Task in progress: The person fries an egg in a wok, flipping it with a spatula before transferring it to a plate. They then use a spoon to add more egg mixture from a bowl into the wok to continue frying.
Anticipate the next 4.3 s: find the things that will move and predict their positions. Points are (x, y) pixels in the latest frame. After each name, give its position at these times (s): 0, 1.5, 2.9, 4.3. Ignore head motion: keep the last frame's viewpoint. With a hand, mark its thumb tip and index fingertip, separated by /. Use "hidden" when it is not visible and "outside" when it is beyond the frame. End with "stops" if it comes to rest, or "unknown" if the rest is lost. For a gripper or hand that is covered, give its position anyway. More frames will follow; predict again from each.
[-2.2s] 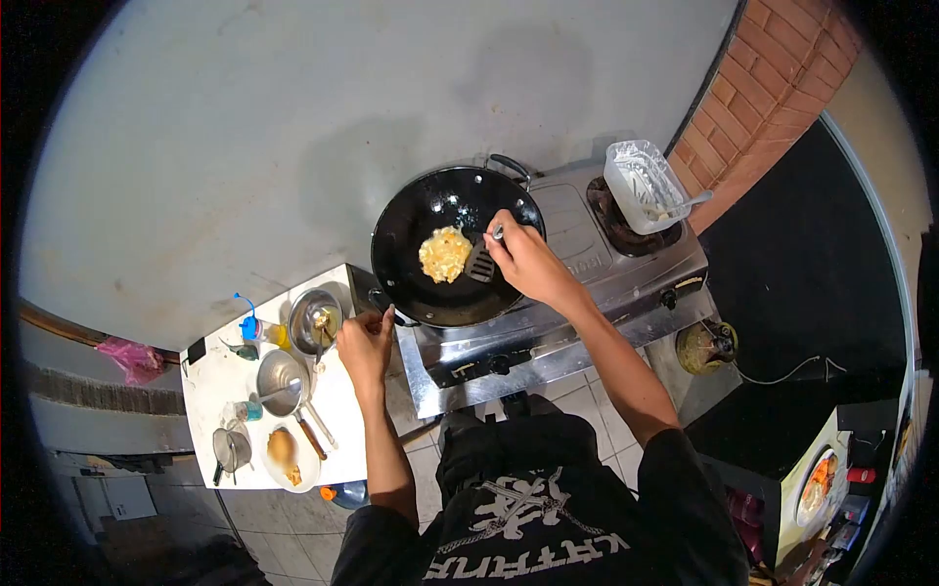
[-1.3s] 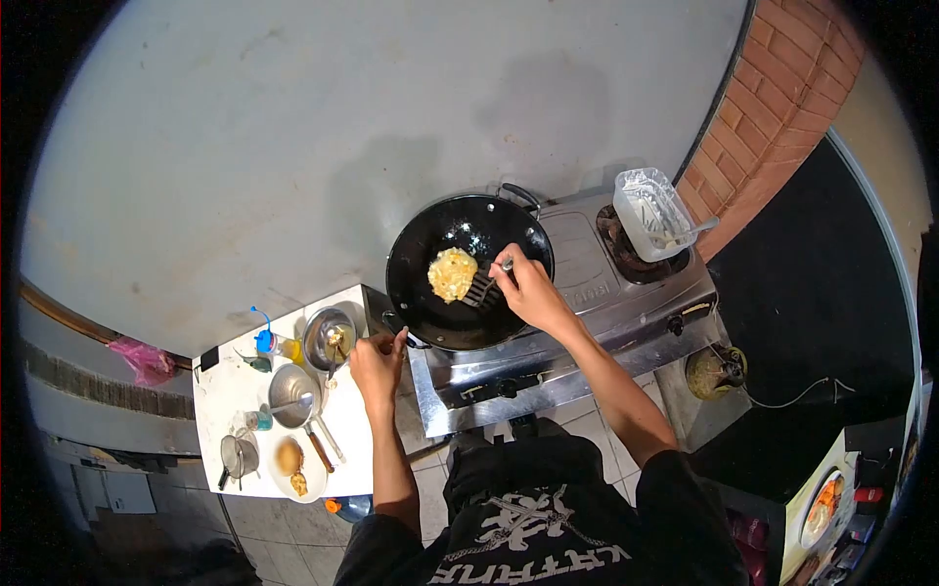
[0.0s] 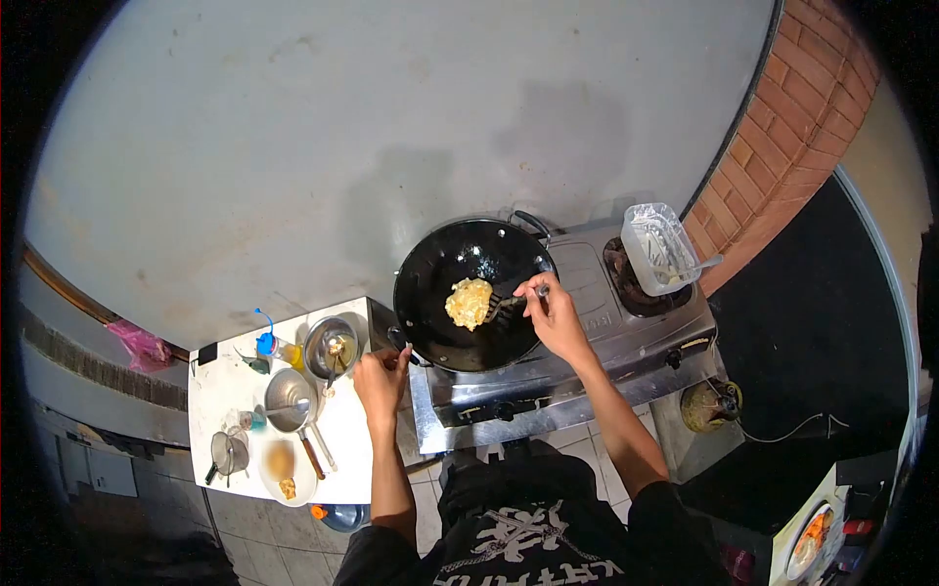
slotted spatula: (514, 300) (492, 286) (512, 310) (512, 311)
left hand: (409, 349)/(397, 358) (390, 357)/(380, 370) (412, 350)/(397, 360) (408, 350)/(398, 363)
right hand: (529, 289)/(529, 291) (506, 252)/(508, 259) (529, 302)/(527, 305) (528, 309)/(529, 306)

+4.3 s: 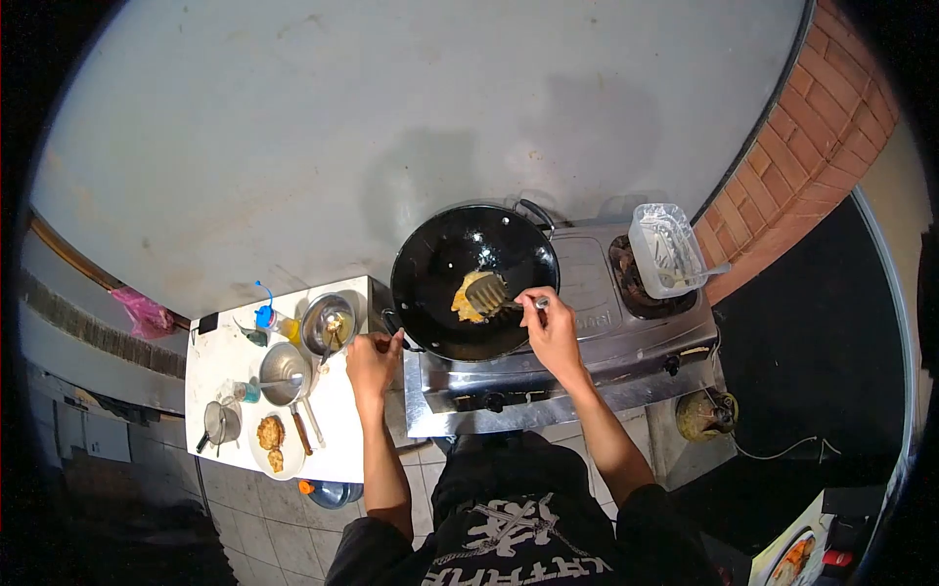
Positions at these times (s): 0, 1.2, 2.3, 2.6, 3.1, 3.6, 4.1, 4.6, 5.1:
right hand: (524, 300)/(525, 298) (513, 301)/(518, 299) (512, 295)/(517, 294) (522, 287)/(523, 285) (528, 291)/(529, 291) (518, 288)/(524, 288) (539, 285)/(539, 288) (532, 298)/(531, 301) (509, 301)/(513, 302)

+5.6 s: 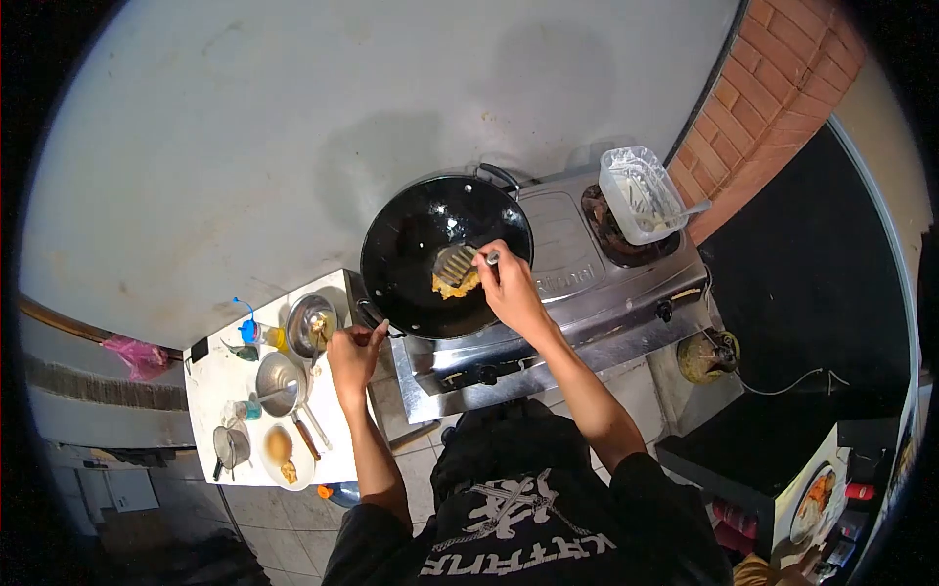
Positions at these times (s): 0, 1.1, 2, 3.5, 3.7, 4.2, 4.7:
slotted spatula: (468, 262) (487, 269) (470, 262) (443, 276) (445, 277) (456, 288) (459, 271)
black wok: (448, 256) (449, 256) (447, 256) (430, 264) (432, 263) (434, 263) (439, 260)
left hand: (386, 323)/(371, 337) (382, 322)/(371, 336) (384, 322)/(371, 338) (361, 316)/(358, 328) (366, 317)/(364, 323) (380, 316)/(373, 325) (391, 322)/(381, 328)
right hand: (479, 259)/(484, 257) (498, 271)/(502, 267) (479, 255)/(483, 254) (465, 279)/(463, 278) (472, 281)/(470, 280) (485, 288)/(478, 286) (476, 267)/(474, 268)

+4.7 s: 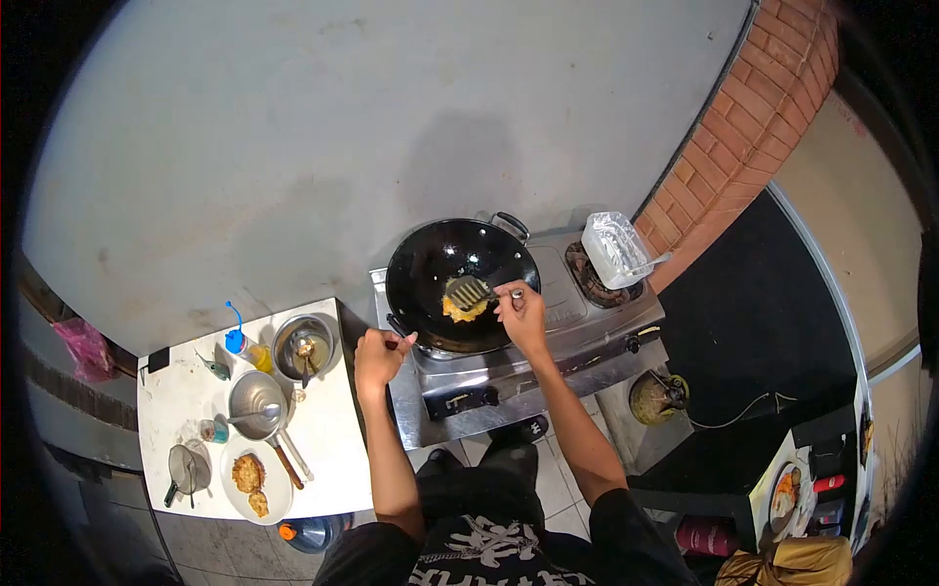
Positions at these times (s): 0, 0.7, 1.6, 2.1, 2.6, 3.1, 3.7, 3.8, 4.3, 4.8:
slotted spatula: (486, 294) (486, 294) (489, 295) (489, 296) (489, 289) (490, 287) (494, 291) (498, 287) (498, 292) (505, 297)
right hand: (501, 292)/(499, 293) (503, 295)/(503, 296) (499, 298)/(503, 296) (501, 299)/(502, 298) (513, 282)/(508, 285) (507, 281)/(505, 283) (514, 286)/(511, 289) (523, 281)/(520, 284) (527, 284)/(522, 288) (533, 285)/(527, 290)

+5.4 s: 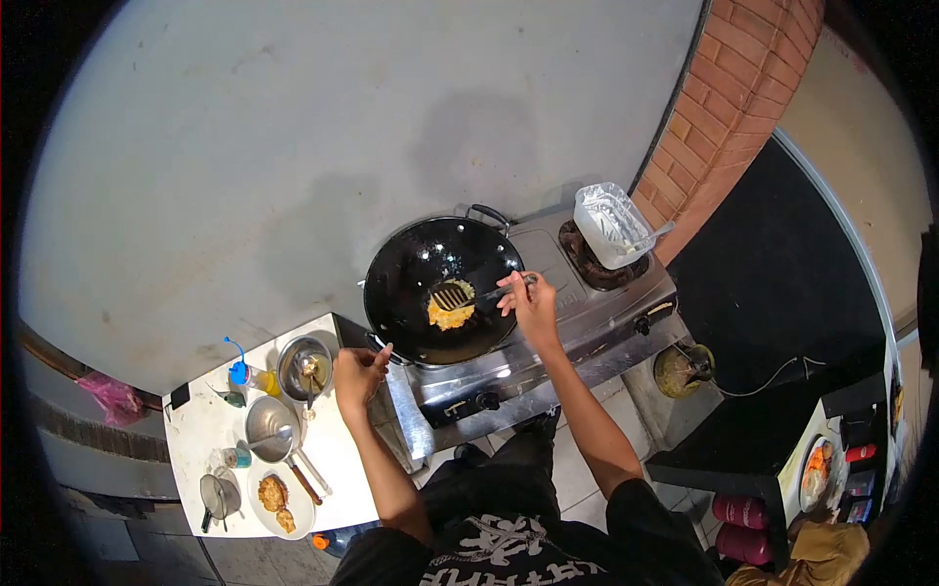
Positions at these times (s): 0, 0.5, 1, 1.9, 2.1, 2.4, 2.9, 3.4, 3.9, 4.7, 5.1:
slotted spatula: (478, 297) (490, 290) (494, 291) (499, 280) (497, 279) (485, 291) (499, 272) (500, 262) (481, 255) (287, 379) (308, 376)
small egg scrap: hidden hidden hidden hidden (486, 267) (481, 264) (481, 264) (474, 248) (438, 238) (261, 372) hidden
left hand: (390, 346)/(380, 366) (390, 346)/(381, 365) (389, 346)/(381, 366) (390, 346)/(381, 365) (392, 347)/(380, 366) (392, 347)/(381, 366) (392, 348)/(382, 366) (391, 348)/(383, 366) (391, 353)/(382, 370) (307, 441)/(314, 445) (316, 425)/(324, 427)
right hand: (514, 273)/(507, 281) (529, 267)/(521, 275) (539, 267)/(531, 273) (528, 260)/(525, 263) (518, 262)/(516, 266) (512, 267)/(510, 272) (537, 245)/(534, 250) (525, 255)/(522, 254) (523, 260)/(519, 253) (311, 376)/(307, 371) (326, 363)/(325, 363)

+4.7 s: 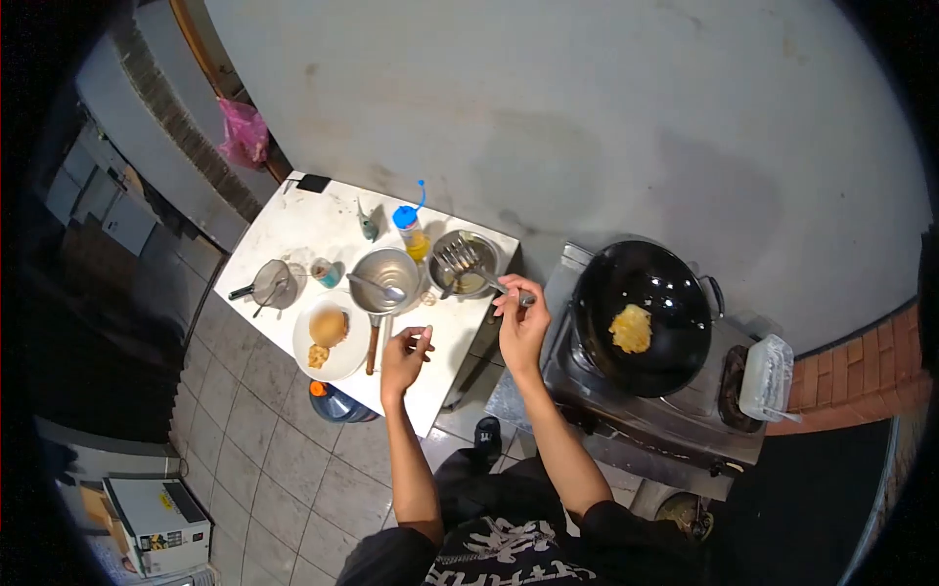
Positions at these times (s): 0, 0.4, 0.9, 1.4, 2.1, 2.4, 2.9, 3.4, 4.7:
slotted spatula: (483, 274) (470, 275) (471, 275) (505, 270) (666, 360) (668, 351) (671, 356) (674, 353) (689, 341)
left hand: (433, 329)/(429, 335) (437, 317)/(436, 322) (445, 301)/(447, 307) (468, 340)/(475, 342) (574, 332)/(564, 321) (574, 334)/(561, 329) (571, 327)/(555, 319) (576, 332)/(557, 320) (582, 332)/(564, 324)
right hand: (508, 290)/(508, 284) (497, 280)/(494, 279) (509, 288)/(506, 286) (555, 334)/(547, 321) (676, 377)/(675, 373) (677, 360)/(676, 360) (683, 358)/(680, 368) (684, 353)/(681, 362) (719, 333)/(696, 345)

